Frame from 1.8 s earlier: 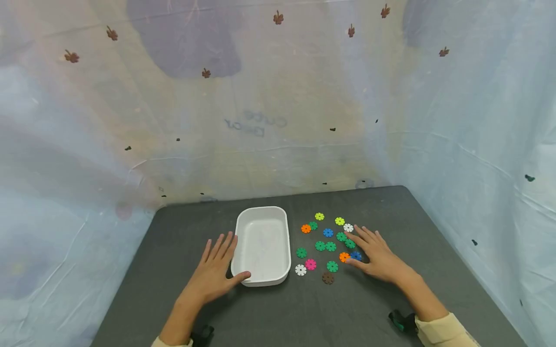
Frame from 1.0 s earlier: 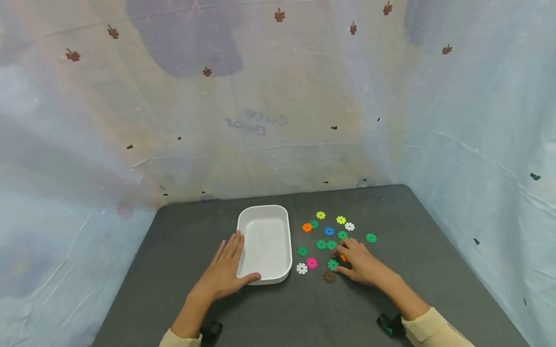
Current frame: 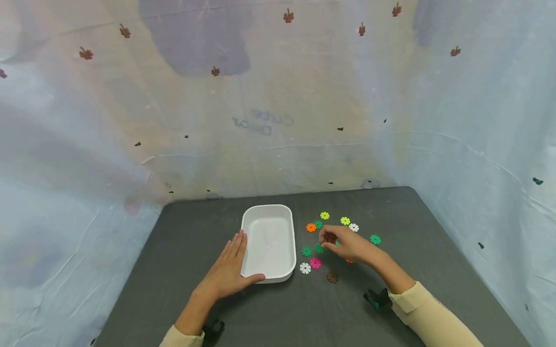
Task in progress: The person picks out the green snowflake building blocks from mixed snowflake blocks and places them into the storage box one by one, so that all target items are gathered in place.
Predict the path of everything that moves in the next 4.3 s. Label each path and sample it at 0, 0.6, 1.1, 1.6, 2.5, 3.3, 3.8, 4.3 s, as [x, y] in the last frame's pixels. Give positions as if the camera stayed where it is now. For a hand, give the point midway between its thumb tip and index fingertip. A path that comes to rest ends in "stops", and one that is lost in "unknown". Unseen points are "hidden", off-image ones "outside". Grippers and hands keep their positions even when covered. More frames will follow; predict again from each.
green snowflake block: [320, 248] [276, 245] [259, 254] [257, 258] stops
green snowflake block: [307, 251] [307, 251] [307, 251] [307, 251] [307, 251] [307, 251] [306, 251] [302, 236]
right hand: [318, 249] [275, 243] [256, 250] [253, 254] [286, 233] [304, 252] [305, 250] [299, 235]

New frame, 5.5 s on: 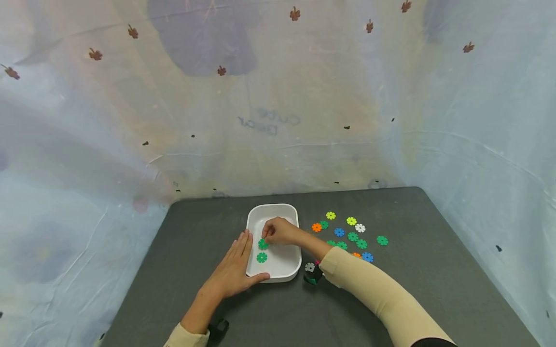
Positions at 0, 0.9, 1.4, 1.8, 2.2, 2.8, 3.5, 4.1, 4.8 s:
green snowflake block: [331, 243] [331, 243] [331, 243] [331, 243] [331, 243] [327, 245] [293, 229] [266, 233] [262, 237]
right hand: [262, 241] [265, 230] [300, 227] [322, 240] [328, 247] [325, 242] [292, 227] [266, 232] [262, 233]

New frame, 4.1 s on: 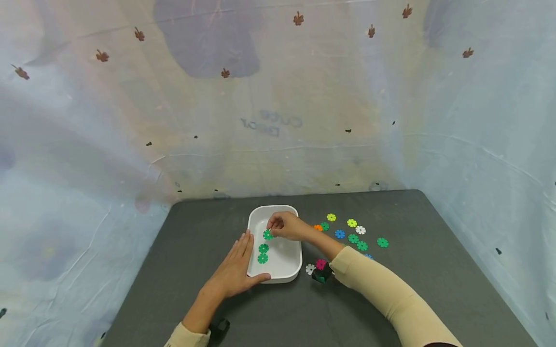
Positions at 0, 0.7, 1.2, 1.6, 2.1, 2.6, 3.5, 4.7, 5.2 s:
green snowflake block: [342, 248] [342, 248] [342, 248] [342, 248] [342, 248] [342, 248] [334, 243] [270, 225] [266, 229]
right hand: [267, 233] [263, 234] [266, 227] [286, 221] [318, 231] [336, 246] [332, 240] [268, 223] [265, 226]

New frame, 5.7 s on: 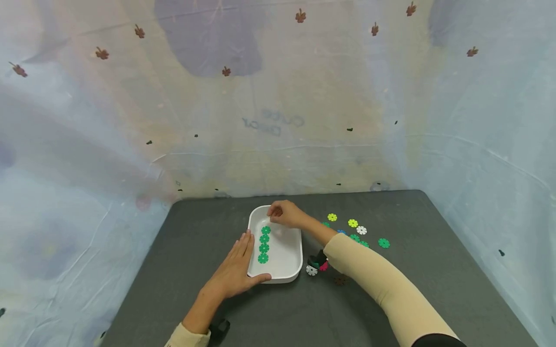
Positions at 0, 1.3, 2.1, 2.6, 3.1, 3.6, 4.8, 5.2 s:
green snowflake block: [327, 225] [327, 225] [319, 218] [290, 232] [275, 252] [276, 258] stops
right hand: [267, 218] [322, 226] [317, 217] [288, 230] [271, 249] [271, 254] [321, 229] [344, 234]

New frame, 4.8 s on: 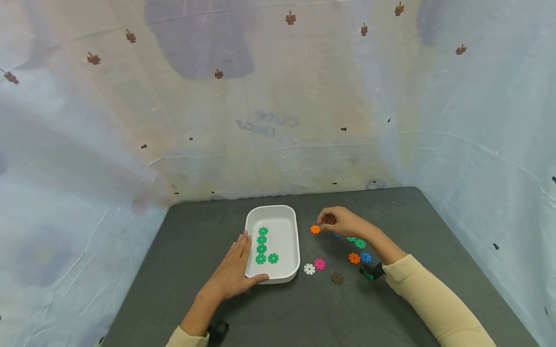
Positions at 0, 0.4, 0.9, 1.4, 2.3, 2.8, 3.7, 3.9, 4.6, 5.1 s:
green snowflake block: [351, 239] [351, 239] [351, 237] [344, 233] [288, 230] [272, 241] [272, 247] stops
right hand: [318, 228] [340, 233] [348, 239] [342, 231] [284, 227] [268, 238] [266, 241] [267, 236] [306, 229] [343, 234]

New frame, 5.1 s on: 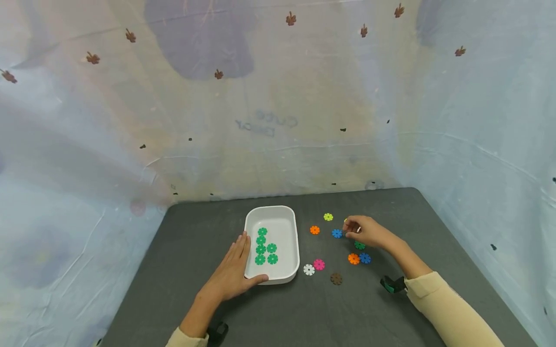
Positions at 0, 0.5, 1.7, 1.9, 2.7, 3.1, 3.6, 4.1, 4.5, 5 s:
green snowflake block: [360, 245] [359, 244] [306, 228] [292, 226] [270, 234] stops
right hand: [343, 235] [356, 245] [304, 225] [290, 223] [267, 231] [266, 234] [268, 228] [302, 218] [330, 221] [362, 230]

